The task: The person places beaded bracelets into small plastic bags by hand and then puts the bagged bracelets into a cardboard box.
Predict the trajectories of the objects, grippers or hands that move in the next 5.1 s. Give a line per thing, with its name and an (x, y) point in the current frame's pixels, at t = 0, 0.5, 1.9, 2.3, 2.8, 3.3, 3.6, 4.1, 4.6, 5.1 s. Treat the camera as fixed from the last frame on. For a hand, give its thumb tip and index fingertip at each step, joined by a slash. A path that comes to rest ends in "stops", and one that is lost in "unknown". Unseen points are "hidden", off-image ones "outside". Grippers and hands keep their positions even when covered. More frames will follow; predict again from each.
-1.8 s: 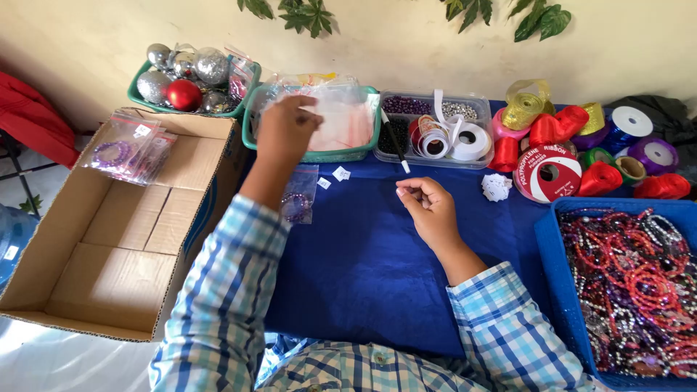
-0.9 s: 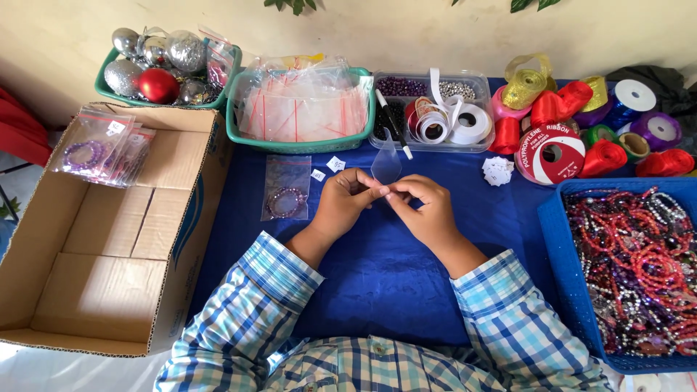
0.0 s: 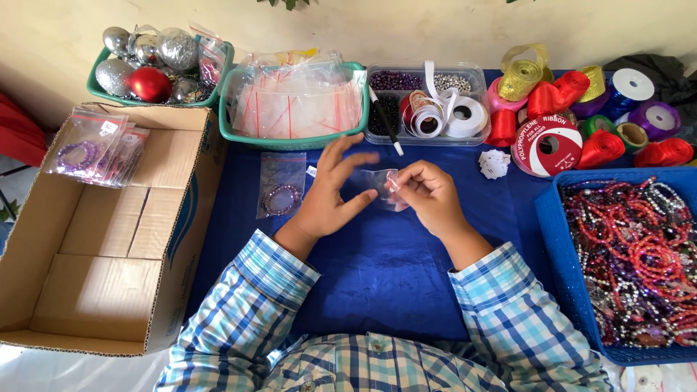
small clear zip bag: (379, 187) (372, 188) (373, 198) stops
purple beaded bracelet: hidden hidden hidden hidden hidden (571, 191) (521, 177) (398, 151) (385, 162) (370, 193)
left hand: (374, 193)/(372, 158) (364, 175)/(362, 180) (374, 183)/(375, 178) (374, 185)/(374, 181) (374, 183)/(374, 181) (375, 184)/(373, 181) (374, 181)/(373, 178) (367, 176)/(374, 170) (373, 179)/(382, 172) (374, 182)/(380, 171)
right hand: (398, 183)/(400, 183) (399, 180)/(396, 180) (397, 168)/(406, 149) (562, 170)/(565, 166) (570, 218)/(571, 207) (594, 182)/(583, 174) (532, 175)/(528, 169) (400, 148)/(396, 141) (390, 160)/(384, 151) (404, 166)/(389, 151)

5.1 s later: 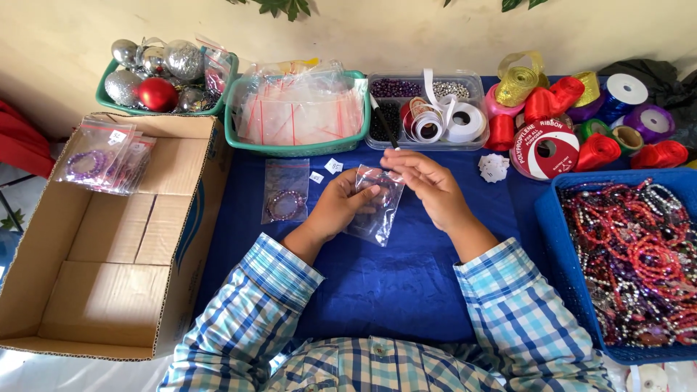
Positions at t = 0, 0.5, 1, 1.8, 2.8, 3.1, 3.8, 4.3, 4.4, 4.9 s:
small clear zip bag: (376, 205) (376, 199) (377, 205) (383, 213) (378, 195) (312, 195) (281, 201) (294, 202) (284, 196) (284, 196)
purple beaded bracelet: (372, 198) (373, 214) (378, 223) (382, 227) (375, 210) (313, 203) (286, 207) (283, 207) stops
left hand: (376, 187)/(381, 176) (369, 177)/(376, 178) (366, 178)/(372, 180) (374, 187)/(378, 185) (375, 198)/(374, 180) (309, 183)/(299, 160) (275, 194)/(253, 170) (298, 187)/(291, 174) (304, 174)/(296, 162) (286, 120)/(276, 107)
right hand: (405, 172)/(391, 158) (397, 176)/(396, 173) (394, 178)/(391, 177) (386, 186)/(383, 183) (400, 173)/(391, 164) (395, 176)/(393, 159) (393, 178)/(392, 161) (391, 179)/(390, 162) (390, 179)/(389, 164) (388, 181)/(387, 170)

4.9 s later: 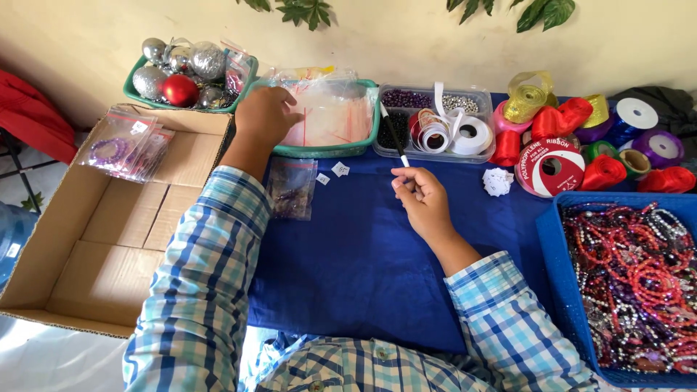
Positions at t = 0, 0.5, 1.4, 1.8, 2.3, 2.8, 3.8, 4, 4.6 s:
small clear zip bag: hidden (308, 114) (397, 179) (386, 171) (388, 182) (379, 196) (371, 208) (373, 207) (378, 202)
left hand: (300, 120)/(292, 107) (304, 126)/(297, 112) (382, 186)/(384, 179) (382, 189)/(381, 188) (384, 195)/(381, 179) (378, 183)/(369, 182) (376, 181)/(377, 185) stops
right hand: (395, 184)/(394, 173) (393, 184)/(393, 172) (384, 198)/(392, 185) (389, 195)/(391, 185) (405, 180)/(410, 178) (407, 184)/(395, 184) (385, 195)/(382, 177) (388, 184)/(390, 177) (457, 179)/(466, 165)

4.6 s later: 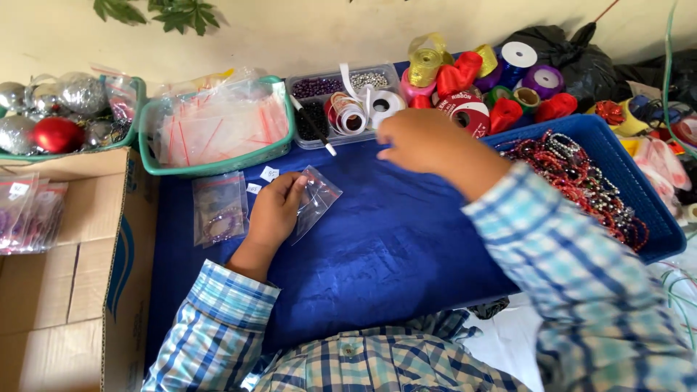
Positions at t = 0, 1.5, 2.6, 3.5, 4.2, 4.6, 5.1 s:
red beaded bracelet: hidden (510, 150) (533, 149) (376, 145) (322, 152) (320, 176) (310, 187)
left hand: (305, 179)/(308, 181) (307, 179)/(311, 182) (308, 179)/(309, 180) (304, 178)/(307, 173) (296, 171)/(302, 166) (303, 176)/(309, 169) (295, 173)/(297, 168)
right hand: (382, 159)/(387, 143) (524, 137)/(517, 137) (540, 123)/(531, 126) (385, 132)/(384, 125) (344, 144)/(338, 138) (333, 165)/(331, 156) (325, 173)/(319, 166)

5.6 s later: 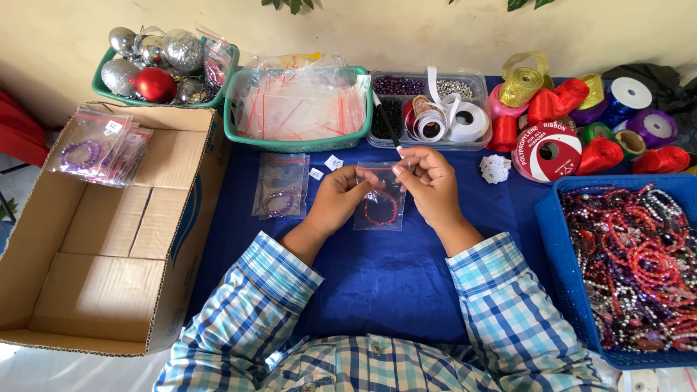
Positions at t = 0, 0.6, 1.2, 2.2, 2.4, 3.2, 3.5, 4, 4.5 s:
small clear zip bag: (379, 197) (378, 205) (381, 198) (280, 188) stops
red beaded bracelet: (380, 209) (378, 217) (380, 212) (271, 204) stops
left hand: (373, 181)/(377, 179) (371, 177)/(375, 178) (374, 179)/(375, 169) (267, 182)/(253, 165) (269, 185)/(248, 162) (281, 155)/(272, 142) (281, 107)/(274, 92) (270, 119)/(254, 86) (265, 97)/(260, 95)
right hand: (397, 170)/(400, 152) (386, 179)/(392, 155) (392, 173)/(401, 150) (405, 162)/(410, 151) (405, 160)/(410, 150) (403, 161)/(408, 151) stops

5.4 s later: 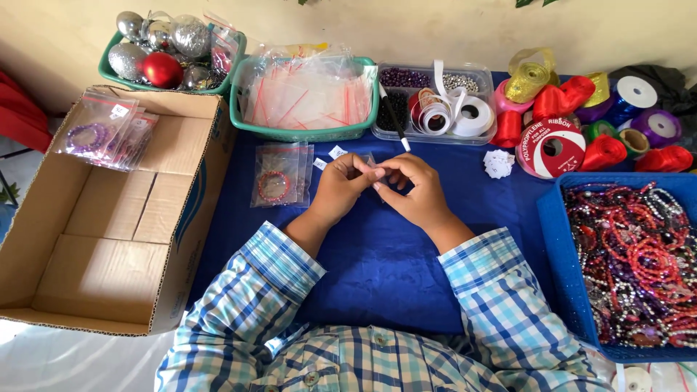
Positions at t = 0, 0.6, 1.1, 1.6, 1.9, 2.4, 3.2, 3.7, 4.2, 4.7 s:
small clear zip bag: (372, 167) (380, 174) (369, 184) (369, 189) (366, 181) (370, 199) (371, 179) stops
left hand: (379, 170)/(368, 175) (381, 174)/(371, 163) (373, 164)/(369, 164) (374, 168)/(367, 170) (367, 161)/(363, 164) (375, 170)/(373, 173) (367, 163)/(366, 161) (367, 168)/(363, 171) (372, 169)/(369, 169) (371, 167)/(368, 168)
right hand: (376, 183)/(382, 168) (392, 169)/(397, 168) (390, 177)/(384, 172) (381, 180)/(382, 170) (380, 181)/(386, 177) (380, 183)/(383, 177) (383, 175)/(394, 177) (381, 169)/(387, 148) (533, 169)/(544, 151) (608, 198)/(610, 194)

